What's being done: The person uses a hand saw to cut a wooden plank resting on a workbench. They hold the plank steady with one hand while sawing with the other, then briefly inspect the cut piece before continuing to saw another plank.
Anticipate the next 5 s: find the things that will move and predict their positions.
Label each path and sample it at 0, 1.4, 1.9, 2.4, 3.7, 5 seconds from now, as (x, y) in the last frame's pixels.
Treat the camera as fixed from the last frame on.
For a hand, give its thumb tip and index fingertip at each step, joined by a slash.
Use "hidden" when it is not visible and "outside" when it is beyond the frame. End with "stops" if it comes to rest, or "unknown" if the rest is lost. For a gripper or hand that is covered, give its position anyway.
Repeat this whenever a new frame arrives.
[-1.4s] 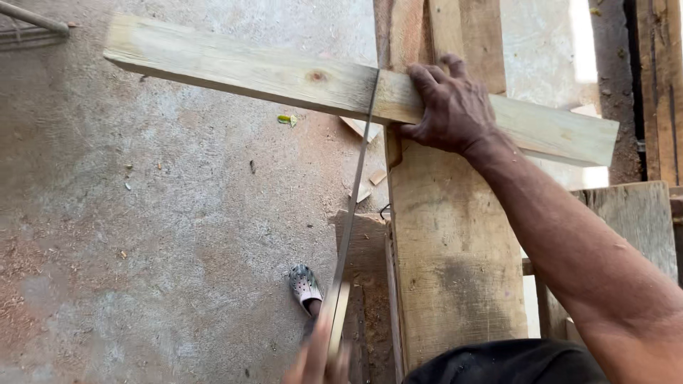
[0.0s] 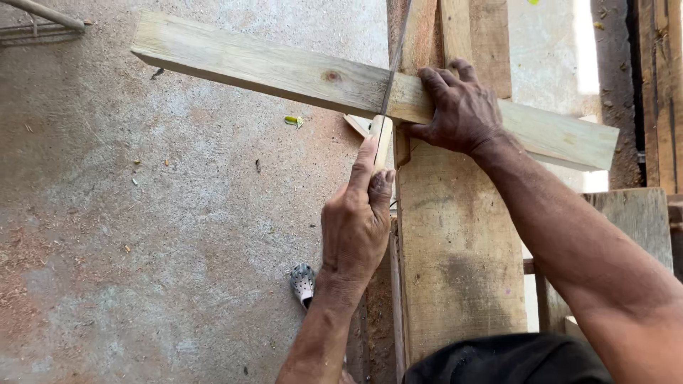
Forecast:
hand saw with wooden handle: (396, 59) (373, 144) (395, 67) (397, 60) (391, 80) (378, 124)
left hand: (384, 191)/(368, 157) (359, 289)/(340, 255) (377, 213)/(363, 181) (384, 192)/(368, 156) (377, 218)/(357, 184) (363, 269)/(344, 234)

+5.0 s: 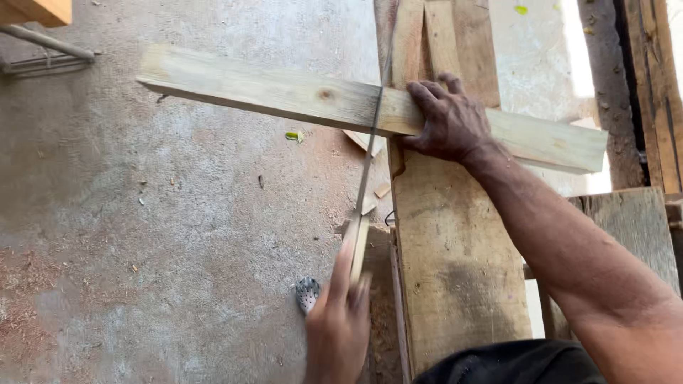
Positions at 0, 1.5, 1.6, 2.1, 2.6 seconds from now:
hand saw with wooden handle: (372, 139) (393, 94) (401, 110) (407, 87) (399, 86)
left hand: (364, 280)/(344, 246) (392, 214)/(364, 179) (404, 218)/(376, 183) (404, 195)/(378, 160) (403, 185)/(370, 147)
right hand: (397, 143)/(409, 86) (406, 150)/(421, 90) (418, 152)/(433, 90) (441, 264)/(451, 219) (444, 284)/(450, 251)

